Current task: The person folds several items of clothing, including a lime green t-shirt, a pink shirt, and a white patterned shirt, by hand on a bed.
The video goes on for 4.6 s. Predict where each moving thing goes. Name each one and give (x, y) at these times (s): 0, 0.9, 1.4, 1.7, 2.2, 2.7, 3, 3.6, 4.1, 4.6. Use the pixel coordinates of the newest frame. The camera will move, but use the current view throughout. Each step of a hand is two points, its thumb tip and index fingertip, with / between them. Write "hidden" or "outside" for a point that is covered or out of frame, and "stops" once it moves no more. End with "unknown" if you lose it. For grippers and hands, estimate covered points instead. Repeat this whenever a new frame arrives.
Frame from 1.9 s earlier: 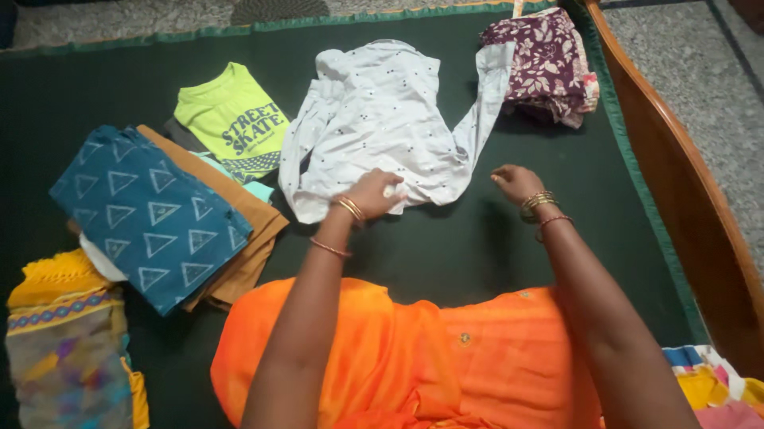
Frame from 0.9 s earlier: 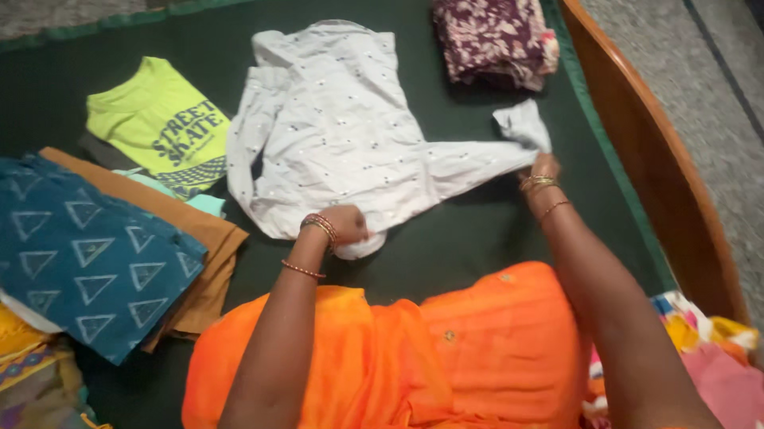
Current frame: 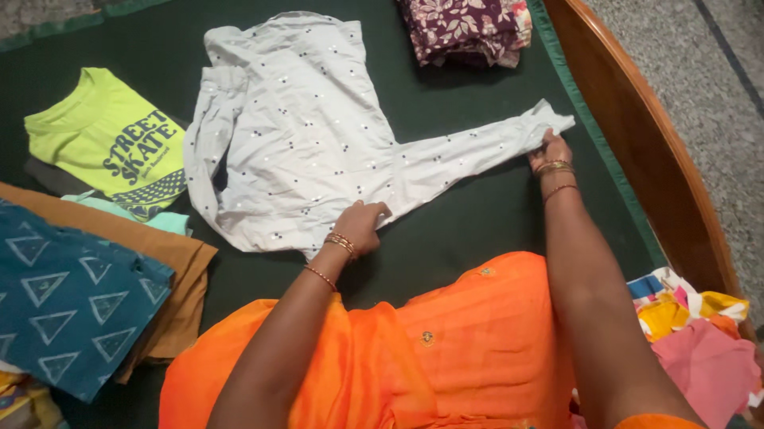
white patterned long-sleeve shirt: (308, 137) (303, 143) (303, 138) (303, 140) (305, 142) (302, 141) (306, 141) (306, 145) (325, 154) (339, 149)
left hand: (370, 234)/(385, 215) (380, 238)/(384, 223) (378, 219)/(377, 208) (379, 235)/(371, 187) (390, 232)/(387, 218) (388, 227)/(385, 226) (385, 233)/(385, 193) (391, 248)/(384, 194) (391, 251)/(391, 234) (350, 205)/(349, 193)
right hand: (548, 122)/(544, 116) (518, 118)/(535, 117) (484, 144)/(491, 121) (436, 195)/(434, 154) (544, 136)/(552, 147) (542, 137)/(558, 129) (428, 192)/(431, 151) (544, 123)/(584, 126) (539, 146)/(552, 155) (499, 132)/(517, 117)

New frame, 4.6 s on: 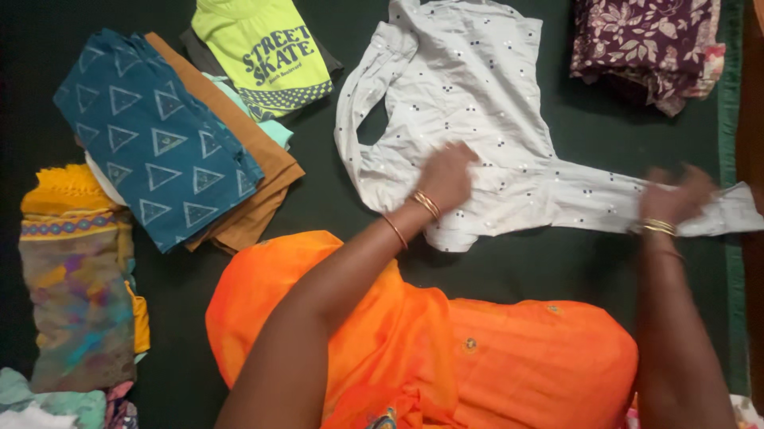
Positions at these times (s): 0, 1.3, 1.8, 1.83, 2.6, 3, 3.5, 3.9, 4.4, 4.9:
left hand: (465, 177)/(469, 165) (313, 103)/(303, 97) (341, 123)/(340, 110) (340, 117)/(338, 107) (188, 99)/(170, 98) (181, 117)/(164, 120) (190, 89)/(183, 92) (208, 64)/(194, 60) (198, 47)/(188, 45) (182, 112)/(183, 106)
right hand: (652, 171)/(683, 165) (403, 185)/(412, 150) stops

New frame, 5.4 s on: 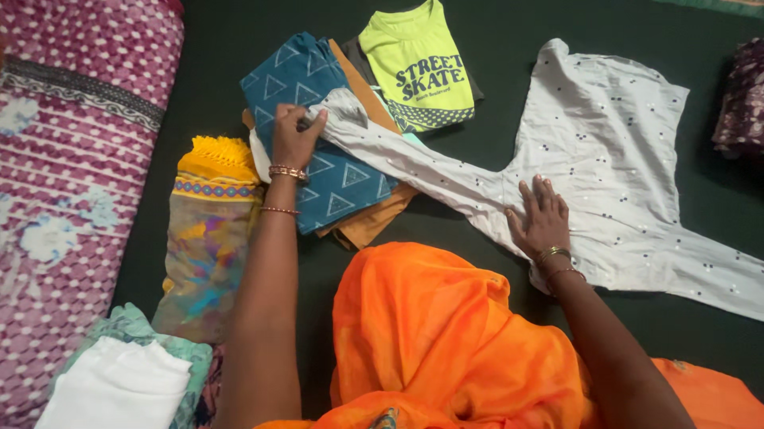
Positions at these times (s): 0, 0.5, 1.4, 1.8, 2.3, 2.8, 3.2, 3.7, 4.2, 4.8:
white patterned long-sleeve shirt: (597, 176) (600, 179) (603, 178) (602, 178) (601, 178) (602, 177) (598, 174) (604, 167) (592, 169) (610, 158)
left hand: (320, 113)/(310, 116) (322, 116)/(309, 94) (318, 95)/(312, 95) (331, 97)/(323, 84) (327, 107)/(332, 111) (337, 93)/(322, 93) (333, 97)/(316, 96) (534, 155)/(543, 142) (561, 161)/(564, 119) (566, 157)/(563, 114)
right hand: (508, 215)/(523, 183) (510, 215)/(524, 183) (511, 216)/(526, 184) (511, 216)/(525, 184) (510, 215)/(525, 183) (507, 216)/(526, 181) (495, 249)/(500, 206) (550, 203)/(561, 176) (705, 88)/(729, 81) (588, 109)/(595, 88)

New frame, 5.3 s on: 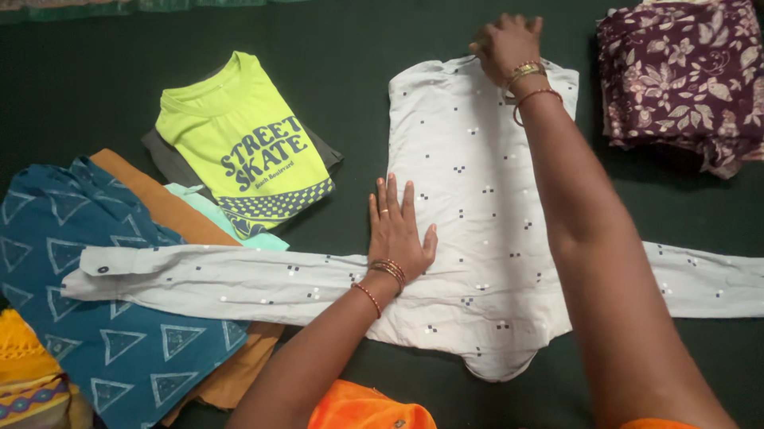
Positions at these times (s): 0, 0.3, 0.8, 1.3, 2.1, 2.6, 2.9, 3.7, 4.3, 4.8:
white patterned long-sleeve shirt: (475, 214) (475, 211) (480, 214) (480, 212) (480, 207) (474, 205) (471, 202) (478, 207) (479, 217) (456, 194)
left hand: (432, 227)/(405, 180) (432, 227)/(403, 181) (427, 226)/(397, 179) (426, 229)/(400, 182) (463, 281)/(433, 244) (482, 290)/(458, 250) (532, 350)/(547, 301) (544, 342)/(546, 320) (446, 250)/(445, 265) (429, 242)/(420, 238)
right hand: (474, 50)/(480, 37) (429, 58)/(438, 50) (429, 189)/(418, 152) (450, 132)/(458, 95) (500, 299)/(499, 255) (591, 281)/(620, 245) (686, 274)/(730, 262) (751, 252)/outside (527, 231)/(535, 219) (514, 135)/(531, 123)

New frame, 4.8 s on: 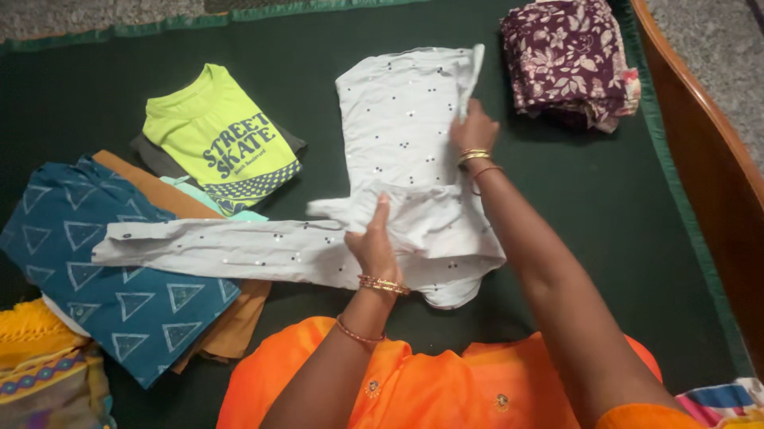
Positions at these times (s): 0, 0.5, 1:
left hand: (386, 197)/(380, 200) (366, 207)/(368, 222) (302, 207)/(295, 209)
right hand: (456, 120)/(469, 109) (440, 147)/(446, 128) (459, 280)/(451, 244)

